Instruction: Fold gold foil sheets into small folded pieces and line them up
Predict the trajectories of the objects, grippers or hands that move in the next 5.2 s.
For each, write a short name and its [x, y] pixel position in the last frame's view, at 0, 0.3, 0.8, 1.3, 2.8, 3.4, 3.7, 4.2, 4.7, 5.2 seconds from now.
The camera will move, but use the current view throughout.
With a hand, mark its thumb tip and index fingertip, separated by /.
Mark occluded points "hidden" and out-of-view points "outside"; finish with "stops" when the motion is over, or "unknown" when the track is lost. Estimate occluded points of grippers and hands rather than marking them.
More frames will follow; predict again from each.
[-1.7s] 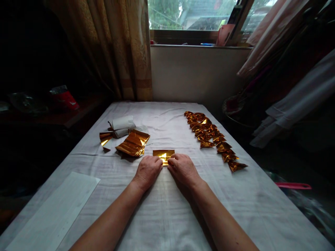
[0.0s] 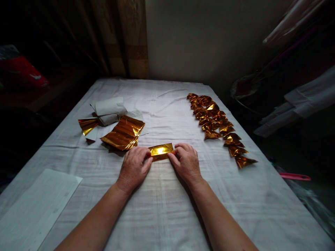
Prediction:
left hand: [150, 158]/[150, 156] [159, 163]/[163, 158] [163, 168]/[165, 158] [163, 167]/[165, 159] [152, 171]/[153, 164] [150, 170]/[153, 163] [150, 171]/[153, 164] [152, 171]/[156, 162] stops
right hand: [170, 152]/[173, 156] [169, 152]/[173, 156] [169, 153]/[172, 149] [173, 152]/[172, 149] [174, 151]/[171, 148] [158, 173]/[158, 156] [168, 171]/[168, 154] [156, 175]/[157, 157] [171, 163]/[170, 151] [172, 152]/[171, 145]

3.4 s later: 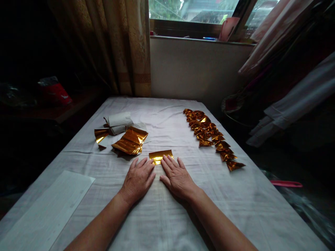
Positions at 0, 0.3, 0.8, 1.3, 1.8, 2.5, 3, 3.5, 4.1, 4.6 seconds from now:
gold foil sheet with white back: [160, 157] [160, 157] [161, 156] [160, 157] [162, 157] [163, 151] [166, 147] [166, 152] [162, 164] [162, 161]
left hand: [153, 172]/[156, 167] [153, 172]/[155, 167] [155, 173]/[158, 165] [154, 172]/[158, 166] [154, 173]/[158, 166] [157, 173]/[162, 161] [166, 161]/[164, 153] [155, 157]/[161, 154] [155, 175]/[158, 172] [154, 168]/[154, 169]
right hand: [160, 176]/[160, 161] [168, 174]/[169, 159] [159, 177]/[159, 161] [171, 167]/[170, 156] [172, 158]/[171, 152] [172, 155]/[172, 152] [168, 164]/[161, 158] [177, 155]/[183, 141] [172, 172]/[168, 172] [173, 166]/[172, 167]

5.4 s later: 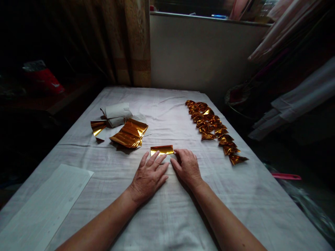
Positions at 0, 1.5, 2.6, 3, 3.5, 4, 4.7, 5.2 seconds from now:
gold foil sheet with white back: [162, 153] [162, 154] [164, 153] [168, 159] [169, 162] [165, 160] stops
left hand: [165, 173]/[169, 164] [156, 178]/[157, 164] [151, 162]/[155, 160] [156, 158]/[158, 157] [163, 173]/[166, 162] [165, 179]/[166, 163] [159, 170]/[161, 169] [154, 161]/[157, 150]
right hand: [173, 158]/[174, 152] [171, 175]/[168, 160] [178, 163]/[175, 160] [183, 159]/[181, 157] [180, 155]/[181, 144] [182, 164]/[178, 149] [174, 167]/[170, 163] [171, 160]/[172, 164]

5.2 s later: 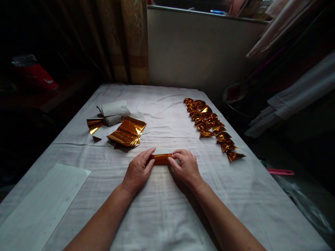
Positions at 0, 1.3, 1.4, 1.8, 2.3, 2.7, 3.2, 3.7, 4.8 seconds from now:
left hand: [152, 160]/[156, 149] [162, 173]/[164, 161] [162, 173]/[164, 162] [165, 185]/[164, 162] [155, 191]/[154, 165] [168, 182]/[168, 163] [152, 182]/[155, 165] [154, 169]/[159, 161] [151, 162]/[152, 163]
right hand: [170, 158]/[171, 162] [172, 156]/[172, 153] [174, 156]/[172, 150] [162, 176]/[160, 159] [165, 177]/[165, 159] [165, 177]/[165, 159] [165, 173]/[164, 157] [163, 164]/[161, 153] [158, 163]/[158, 165]

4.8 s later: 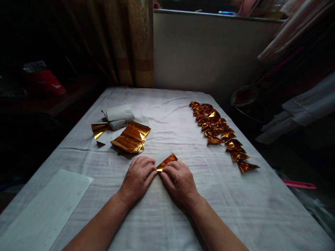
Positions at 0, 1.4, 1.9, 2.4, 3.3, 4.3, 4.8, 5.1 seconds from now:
gold foil sheet with white back: [164, 162] [164, 159] [164, 160] [165, 161] [165, 162] [165, 161] [161, 167] [159, 167]
left hand: [155, 170]/[156, 172] [157, 170]/[155, 173] [156, 169]/[155, 172] [156, 169]/[156, 169] [153, 168]/[161, 165] [160, 166]/[159, 169] [152, 169]/[155, 172] [153, 183]/[161, 175]
right hand: [162, 172]/[162, 174] [164, 168]/[166, 171] [164, 167]/[166, 170] [166, 167]/[166, 169] [168, 167]/[167, 168] [172, 163]/[169, 162] [167, 170]/[168, 172] [164, 179]/[166, 180]

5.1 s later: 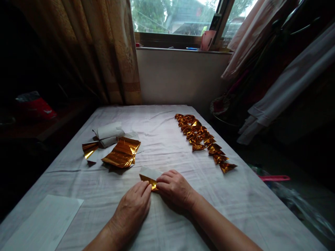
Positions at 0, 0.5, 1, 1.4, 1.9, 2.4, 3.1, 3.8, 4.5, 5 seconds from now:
left hand: [145, 196]/[152, 187] [152, 198]/[156, 186] [154, 194]/[158, 184] [155, 194]/[160, 185] [156, 194]/[159, 186] [155, 195]/[159, 188] [155, 195]/[159, 188] [154, 191]/[158, 186] [148, 188]/[150, 182] [148, 187]/[149, 186]
right hand: [155, 190]/[157, 191] [160, 182]/[159, 185] [161, 179]/[163, 182] [159, 178]/[163, 181] [160, 181]/[163, 178] [162, 176]/[162, 177] [163, 175]/[161, 176] [159, 184]/[158, 182] [157, 188]/[158, 183] [160, 183]/[160, 184]

